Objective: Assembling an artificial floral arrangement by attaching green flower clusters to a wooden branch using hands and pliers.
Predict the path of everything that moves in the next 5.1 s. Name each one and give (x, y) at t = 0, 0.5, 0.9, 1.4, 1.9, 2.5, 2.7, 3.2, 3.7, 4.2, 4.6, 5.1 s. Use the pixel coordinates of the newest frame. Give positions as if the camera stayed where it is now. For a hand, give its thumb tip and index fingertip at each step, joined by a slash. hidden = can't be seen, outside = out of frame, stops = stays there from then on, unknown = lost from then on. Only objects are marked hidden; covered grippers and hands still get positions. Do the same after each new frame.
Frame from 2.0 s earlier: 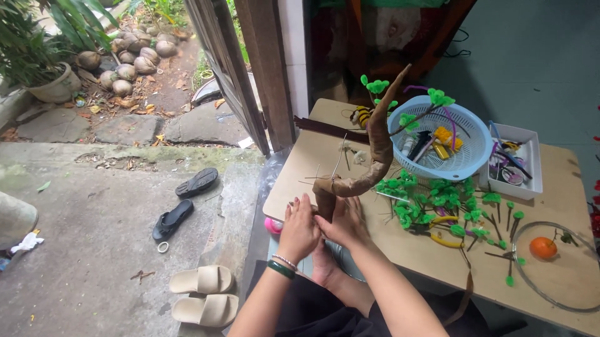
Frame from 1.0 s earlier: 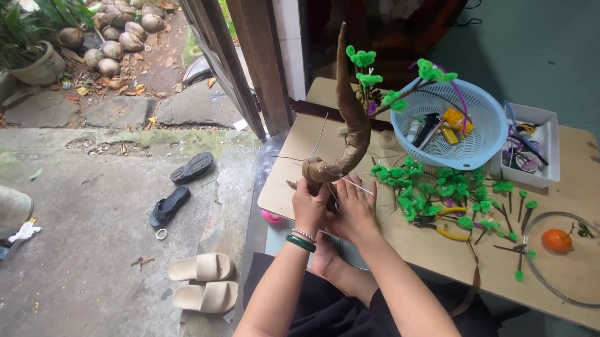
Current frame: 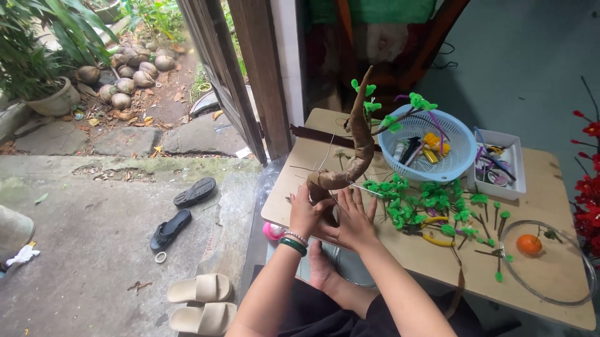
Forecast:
curved brown branch with green flowers: (354, 170) (343, 160) (334, 157) (331, 154) (335, 154) (342, 173) (348, 171) (352, 170) (332, 162) (350, 166) (353, 166) (340, 166)
left hand: (336, 199)/(316, 179) (322, 187)/(315, 185) (321, 184)/(313, 184) (321, 183)/(311, 187) (323, 183)/(312, 185) (319, 193)/(311, 190) (321, 193)/(312, 187) (287, 213)/(291, 195) (300, 218)/(307, 200) (302, 218)/(303, 199) (327, 202)/(302, 188) (326, 195)/(312, 202)
right hand: (317, 229)/(340, 193) (317, 225)/(336, 192) (315, 230)/(335, 192) (321, 238)/(325, 220) (328, 219)/(340, 193) (319, 230)/(339, 190) (324, 221)/(342, 188) (327, 214)/(336, 191) (307, 201)/(314, 178) (311, 213)/(321, 180) (324, 225)/(338, 189) (323, 227)/(337, 191)

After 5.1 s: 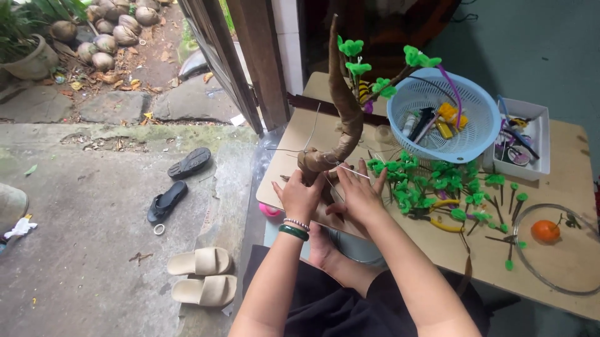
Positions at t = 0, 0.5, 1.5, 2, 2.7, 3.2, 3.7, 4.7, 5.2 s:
curved brown branch with green flowers: (344, 147) (355, 155) (366, 153) (366, 153) (366, 153) (356, 148) (329, 147) (335, 139) (335, 139)
left hand: (327, 174)/(311, 181) (330, 181)/(302, 164) (379, 287)/(499, 307) outside (314, 223)/(308, 203) (337, 178)/(326, 154) (309, 177)/(298, 163) (381, 239)/(382, 231) (360, 239)/(362, 230)
right hand: (324, 209)/(339, 169) (336, 227)/(345, 186) (444, 316)/(443, 274) unknown

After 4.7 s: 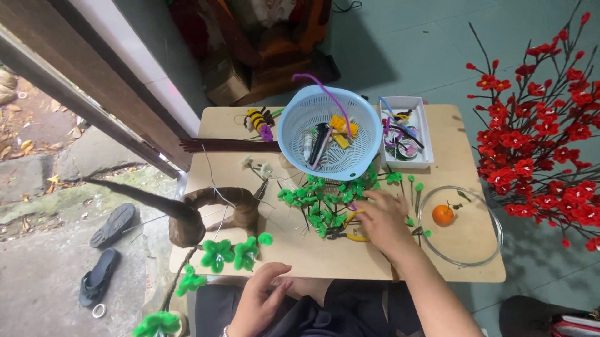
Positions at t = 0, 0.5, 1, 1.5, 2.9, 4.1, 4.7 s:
green pipe-cleaner flower: hidden hidden (430, 214) (494, 255) (390, 206) (415, 226) (412, 227)
green bud on a stem: hidden hidden hidden hidden outside (62, 131) (49, 117)
left hand: (290, 282)/(291, 270) (276, 283)/(278, 270) (298, 229)/(300, 225) (365, 211)/(374, 213) outside (102, 177)/(93, 158) (108, 159)/(125, 150)
right hand: (361, 213)/(354, 205) (354, 210)/(349, 214) (418, 222)/(419, 219) (473, 262)/(474, 256) (390, 218)/(391, 216) (408, 236)/(411, 234) (411, 239)/(417, 245)

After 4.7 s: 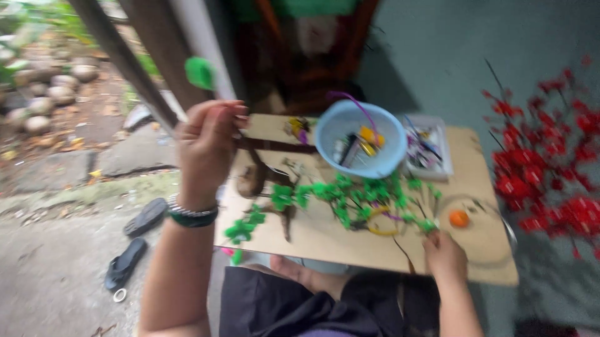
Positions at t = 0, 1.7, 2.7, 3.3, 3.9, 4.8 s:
strip of brown floral tape: (411, 265) (395, 277) (359, 264) (361, 267) (356, 271) (347, 271)
right hand: (426, 240)/(431, 247) (406, 265)/(405, 263) (368, 275)/(361, 274) (369, 276)/(365, 283) (361, 284)/(357, 290) (352, 291)/(350, 288)

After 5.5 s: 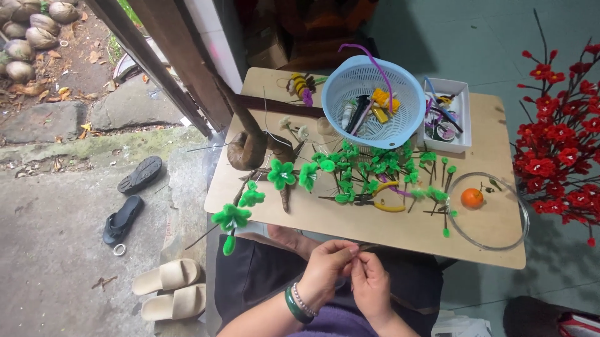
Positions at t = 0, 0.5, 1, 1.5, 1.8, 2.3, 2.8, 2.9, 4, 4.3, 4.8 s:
strip of brown floral tape: (354, 257) (343, 244) (339, 252) (340, 248) (336, 240) (340, 246) (341, 234) (340, 234) (340, 247) stops
left hand: (355, 247)/(354, 248) (349, 253)/(353, 253) (332, 233)/(335, 227) (329, 231)/(333, 222) (330, 234)/(334, 221) (341, 243)/(336, 243) (335, 240)/(338, 242) (339, 243)/(340, 242) (338, 247)/(339, 250) (341, 248)/(340, 248) (339, 243)/(338, 244)
right hand: (354, 260)/(351, 260) (347, 263)/(344, 258) (351, 269)/(347, 264) (358, 254)/(346, 250) (338, 245)/(338, 247) (342, 246)/(342, 250) (347, 242)/(343, 241) (346, 242)/(343, 241) (345, 244)/(343, 243) (349, 244)/(348, 245) (346, 245)/(347, 248)

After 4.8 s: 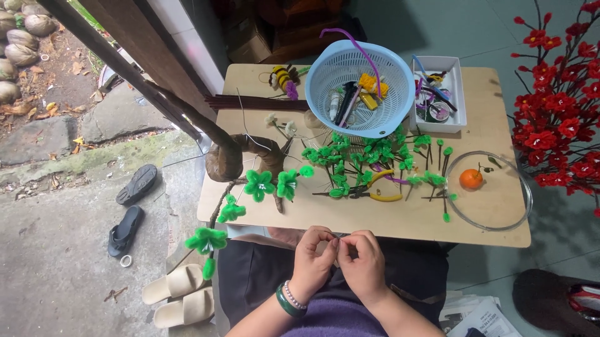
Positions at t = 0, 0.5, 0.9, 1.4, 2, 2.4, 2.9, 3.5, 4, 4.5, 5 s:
strip of brown floral tape: (337, 243) (340, 244) (333, 238) (335, 244) (335, 249) (332, 252) (365, 242) (408, 237) (428, 256) (427, 252) (435, 240)
short dark brown pipe cleaner: hidden hidden hidden hidden hidden hidden hidden hidden hidden (478, 64) (422, 179)
left hand: (336, 241)/(335, 242) (337, 242)/(338, 240) (318, 235)/(322, 232) (328, 241)/(325, 237) (333, 250)/(329, 248) (328, 247)/(323, 246) (366, 247)/(364, 248) (445, 165)/(444, 172) (439, 98)/(437, 96) (460, 67)/(471, 66) (424, 183)/(417, 180)
right hand: (343, 241)/(344, 244) (346, 242)/(346, 244) (344, 246)/(344, 248) (340, 251)/(343, 257) (336, 256)/(340, 260) (332, 256)/(333, 259) (365, 248)/(367, 256) (415, 244)/(412, 247) (431, 261)/(430, 262) (429, 259)/(427, 260) (437, 243)/(436, 243)

